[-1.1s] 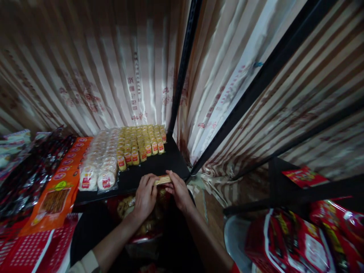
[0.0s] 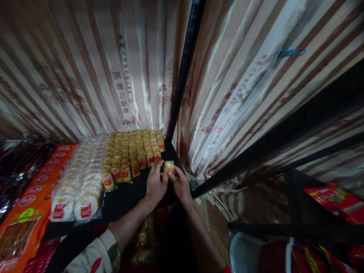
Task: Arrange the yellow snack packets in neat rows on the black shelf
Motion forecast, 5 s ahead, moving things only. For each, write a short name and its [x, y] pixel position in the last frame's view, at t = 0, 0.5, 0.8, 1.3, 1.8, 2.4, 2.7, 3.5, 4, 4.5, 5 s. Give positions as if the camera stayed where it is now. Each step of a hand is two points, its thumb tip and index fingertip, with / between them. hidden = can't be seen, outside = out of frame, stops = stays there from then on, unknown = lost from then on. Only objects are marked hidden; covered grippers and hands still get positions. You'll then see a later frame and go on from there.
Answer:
yellow snack packet: [169, 167] [166, 147] [163, 147] stops
left hand: [163, 173]/[164, 162] [159, 176]/[164, 166] [160, 176]/[164, 167] [160, 176]/[165, 167] [161, 177]/[165, 170] [160, 201]/[164, 201] [143, 246]/[150, 236] unknown
right hand: [169, 172]/[169, 165] [167, 150]/[166, 146] [164, 149]/[163, 146] [163, 149]/[163, 147] [164, 150]/[165, 146] [169, 188]/[166, 186] [151, 222]/[149, 216] unknown

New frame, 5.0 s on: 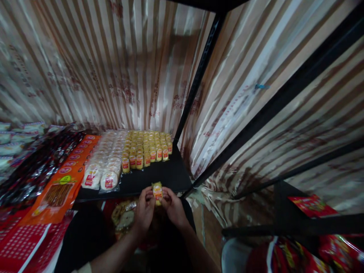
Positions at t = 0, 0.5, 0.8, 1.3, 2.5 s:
yellow snack packet: [158, 193] [175, 165] [176, 155] [171, 150] [171, 149]
left hand: [154, 196]/[153, 189] [174, 171]/[173, 164] [173, 166]/[173, 159] [167, 167]/[170, 161] [165, 170]/[169, 161]
right hand: [160, 198]/[158, 189] [176, 169]/[176, 163] [177, 159]/[178, 154] [175, 152]/[174, 150] [172, 152]/[172, 153]

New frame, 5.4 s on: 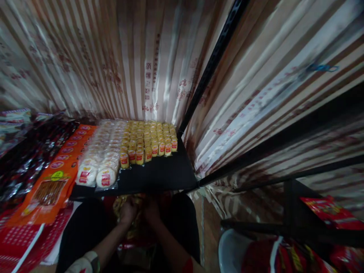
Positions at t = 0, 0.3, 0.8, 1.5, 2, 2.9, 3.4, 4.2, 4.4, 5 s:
yellow snack packet: hidden [136, 204] [149, 199] [179, 156] [176, 148] stops
right hand: [144, 203]/[142, 197] [140, 219]/[140, 205] [147, 210]/[149, 193] [178, 161]/[182, 153] [176, 151]/[180, 147] [176, 152]/[179, 148] [179, 151]/[177, 152] [181, 142]/[178, 139] [181, 141]/[179, 138] [184, 129]/[174, 128]

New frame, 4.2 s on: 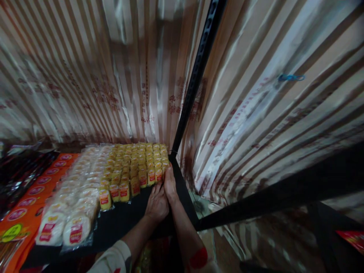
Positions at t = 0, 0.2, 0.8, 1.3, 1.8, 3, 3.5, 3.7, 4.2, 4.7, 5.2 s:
yellow snack packet: hidden hidden hidden hidden hidden hidden hidden hidden hidden outside [161, 211]
right hand: [172, 168]/[170, 162] [172, 166]/[170, 161] [174, 152]/[164, 151] [170, 149]/[162, 150] [182, 167]/[177, 161] [144, 259]/[143, 245] unknown

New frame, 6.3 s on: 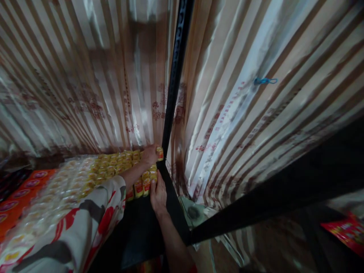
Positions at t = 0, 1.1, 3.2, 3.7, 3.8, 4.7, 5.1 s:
left hand: [158, 152]/[159, 147] [157, 154]/[157, 156] unknown

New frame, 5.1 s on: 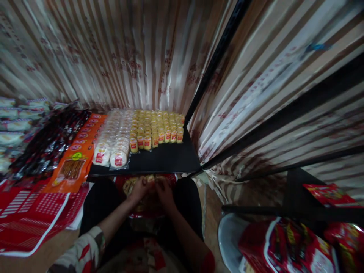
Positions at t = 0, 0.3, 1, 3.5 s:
yellow snack packet: [150, 179] [153, 185] [172, 147] hidden
left hand: [149, 185]/[146, 186] [153, 187]/[150, 186] [171, 144]/[171, 138] [189, 118]/[190, 117]
right hand: [156, 186]/[156, 180] [158, 188]/[155, 183] [185, 147]/[186, 142] unknown

